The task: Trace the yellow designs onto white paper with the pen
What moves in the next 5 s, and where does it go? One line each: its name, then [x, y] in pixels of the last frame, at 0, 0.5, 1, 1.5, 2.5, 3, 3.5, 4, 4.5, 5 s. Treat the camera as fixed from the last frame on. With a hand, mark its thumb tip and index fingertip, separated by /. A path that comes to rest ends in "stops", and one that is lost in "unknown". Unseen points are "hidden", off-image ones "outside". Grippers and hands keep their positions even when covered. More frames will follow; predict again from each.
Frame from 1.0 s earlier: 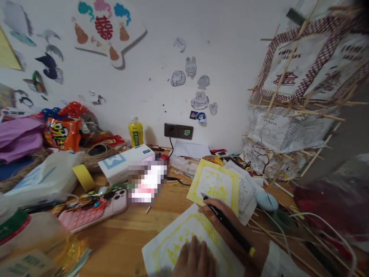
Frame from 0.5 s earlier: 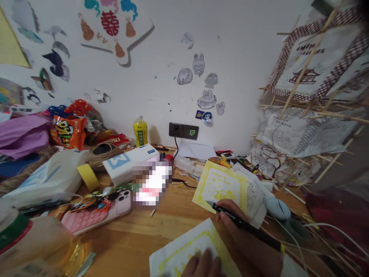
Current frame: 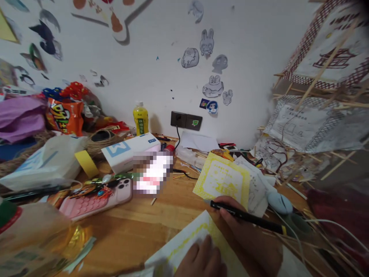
white tracing paper with yellow design: hidden [198, 268] [199, 271] [202, 276] stops
right hand: [219, 207]/[214, 204] [216, 210]/[212, 207] [216, 213]/[220, 221] [216, 217]/[222, 227] [216, 212]/[222, 222] [217, 207]/[221, 218] [215, 216]/[221, 226] [215, 213]/[220, 222] [216, 207]/[219, 216] [213, 220]/[214, 228]

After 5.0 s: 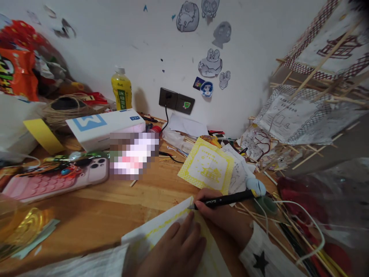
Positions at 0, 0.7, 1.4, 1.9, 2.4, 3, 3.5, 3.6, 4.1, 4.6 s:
black marker pen with yellow end: [224, 200] [227, 200] [223, 201] [225, 200] [220, 205] [224, 201] [225, 206] [226, 204] [226, 196] [230, 182]
white tracing paper with yellow design: [179, 252] [179, 252] [179, 252] [179, 252] [179, 252] [179, 252] [179, 252] [179, 252] [174, 243] [177, 238]
left hand: [196, 256]/[203, 240] [197, 256]/[202, 240] [198, 255]/[202, 239] [198, 256]/[202, 240] [197, 255]/[202, 238] [198, 257]/[202, 239] [198, 255]/[204, 242] [198, 256]/[203, 241] [184, 260]/[206, 241] [185, 241]/[196, 214]
right hand: [195, 202]/[196, 209] [197, 194]/[197, 200] [192, 205]/[192, 208] [194, 198]/[193, 201] [190, 212]/[189, 211] [193, 202]/[191, 203] [196, 198]/[194, 191] [198, 196]/[196, 191] [202, 186]/[201, 179] [207, 180]/[205, 187]

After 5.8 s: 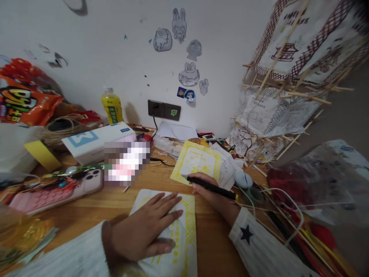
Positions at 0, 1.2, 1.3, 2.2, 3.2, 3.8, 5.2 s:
black marker pen with yellow end: [212, 187] [208, 180] stops
right hand: [191, 185]/[188, 179] [191, 183]/[190, 189] [190, 183]/[190, 189] [191, 183]/[191, 191] [194, 184]/[194, 193] [192, 182]/[191, 187] [193, 182]/[192, 189]

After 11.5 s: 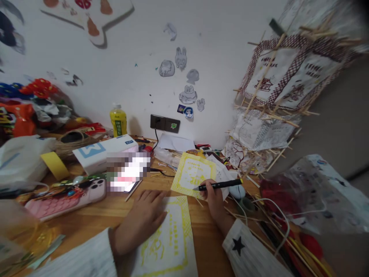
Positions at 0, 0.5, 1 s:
black marker pen with yellow end: [219, 185] [226, 197] [195, 227]
white tracing paper with yellow design: [165, 235] [166, 223] [173, 217]
left hand: [162, 212]/[168, 194] [163, 203]/[165, 201] [161, 210]/[159, 185]
right hand: [205, 181]/[202, 187] [209, 187]/[204, 187] [185, 220]/[177, 210]

